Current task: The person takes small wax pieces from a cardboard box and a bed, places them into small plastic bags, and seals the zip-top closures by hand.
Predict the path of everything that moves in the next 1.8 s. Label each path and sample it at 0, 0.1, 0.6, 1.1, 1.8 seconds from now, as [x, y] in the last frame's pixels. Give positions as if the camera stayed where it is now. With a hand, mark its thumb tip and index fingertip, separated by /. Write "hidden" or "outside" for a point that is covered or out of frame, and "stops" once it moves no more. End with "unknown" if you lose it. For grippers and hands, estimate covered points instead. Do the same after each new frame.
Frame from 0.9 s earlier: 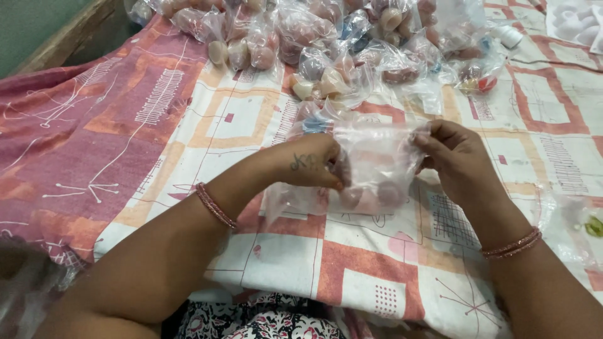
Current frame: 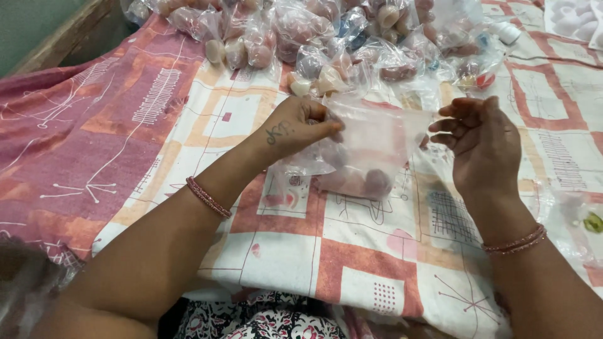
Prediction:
clear zip-top bag with round wax pieces: [372, 151] [373, 151] [373, 151] [366, 165] [371, 177]
left hand: [337, 130]/[340, 130] [341, 123]/[336, 127] [341, 112]/[343, 112] [360, 129]/[358, 126] [382, 170]/[364, 168]
right hand: [496, 98]/[459, 107] [527, 95]/[480, 100] [424, 142]/[424, 133] [393, 152]/[395, 132] [378, 171]/[382, 165]

